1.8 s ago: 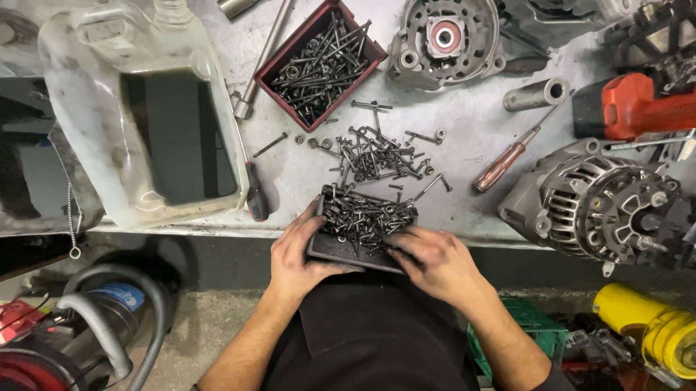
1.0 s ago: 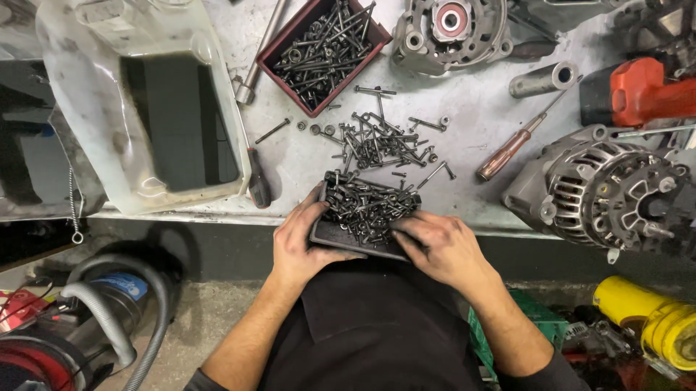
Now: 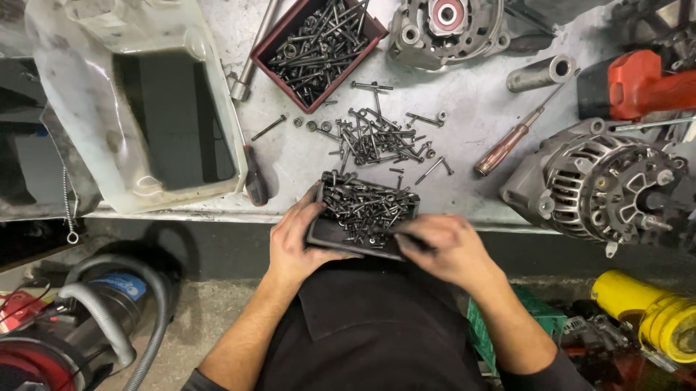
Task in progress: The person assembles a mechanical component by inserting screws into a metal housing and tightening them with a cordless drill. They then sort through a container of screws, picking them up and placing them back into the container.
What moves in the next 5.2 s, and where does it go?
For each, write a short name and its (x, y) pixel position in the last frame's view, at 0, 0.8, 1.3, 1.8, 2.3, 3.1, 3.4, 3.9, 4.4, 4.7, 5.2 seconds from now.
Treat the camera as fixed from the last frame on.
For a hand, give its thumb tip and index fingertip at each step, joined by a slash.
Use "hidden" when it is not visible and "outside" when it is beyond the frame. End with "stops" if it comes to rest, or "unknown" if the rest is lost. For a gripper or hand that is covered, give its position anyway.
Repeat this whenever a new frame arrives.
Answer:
black plastic bin of screws: (363, 216) (367, 215) (371, 221) (377, 220) (378, 224) (364, 227) (364, 227) (354, 232) (361, 239) (372, 226) (378, 229)
left hand: (353, 251)/(321, 203) (350, 246)/(321, 209) (355, 255)/(331, 174) (357, 257)/(370, 213) (378, 271)/(386, 220) (366, 273)/(360, 258) (331, 270)/(316, 272) (364, 275)/(348, 281) (391, 266)/(335, 259) (408, 263)/(336, 254) (413, 261)/(332, 242)
right hand: (407, 239)/(407, 226) (427, 215)/(431, 207) (416, 223)/(419, 215) (417, 221)/(421, 212) (411, 233)/(415, 222) (431, 249)/(435, 239) (433, 253)/(438, 243) (393, 233)/(393, 222) (414, 237)/(415, 226) (415, 235)/(421, 225) (422, 245)/(425, 232)

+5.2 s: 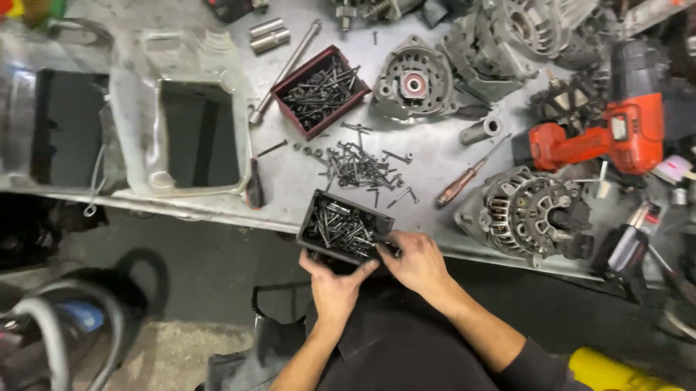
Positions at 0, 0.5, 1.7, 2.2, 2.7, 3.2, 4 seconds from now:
black plastic bin of screws: (345, 229) (342, 224) (329, 191) (330, 193) (332, 195) (334, 190) (328, 187)
left hand: (373, 261)/(306, 243) (367, 256)/(309, 241) (331, 227)/(284, 188) (332, 227)/(284, 189) (333, 228)/(286, 186) stops
right hand: (381, 246)/(385, 238) (397, 248)/(396, 236) (360, 217)/(359, 207) (359, 215)/(356, 201) (366, 220)/(360, 204) (367, 219)/(358, 201) (360, 212)/(349, 192)

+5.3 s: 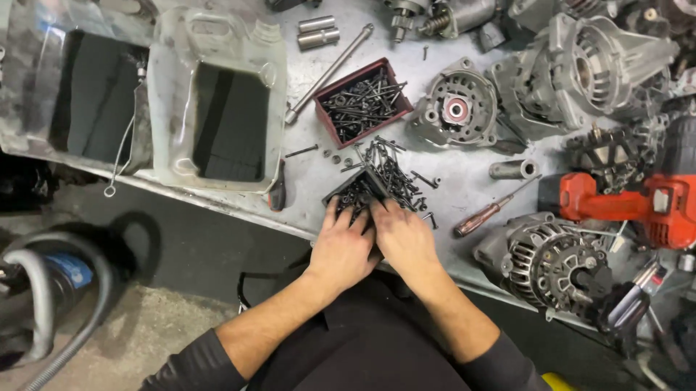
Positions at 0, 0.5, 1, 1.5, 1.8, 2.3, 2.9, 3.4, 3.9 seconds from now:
black plastic bin of screws: (360, 198) (365, 207) (369, 210) (365, 208) (363, 198) (369, 210) (371, 214) (368, 210) (361, 214)
long steel screw: hidden hidden (408, 234) (406, 233) (405, 233) (403, 233) (421, 244) (419, 246) (389, 220)
left hand: (374, 254)/(371, 226) (384, 247)/(371, 203) (384, 233)/(371, 212) (385, 242)/(383, 228) (386, 245)/(384, 237) (386, 236)/(383, 221) (387, 233)/(384, 209) (388, 239)/(389, 230) (363, 258)/(345, 226)
right hand: (384, 225)/(377, 203) (401, 236)/(401, 224) (420, 246)/(420, 236) (401, 230)/(397, 215) (389, 212)/(380, 195) (417, 245)/(415, 235) (436, 258)/(436, 249) (435, 259)/(434, 250) (403, 236)/(402, 224)

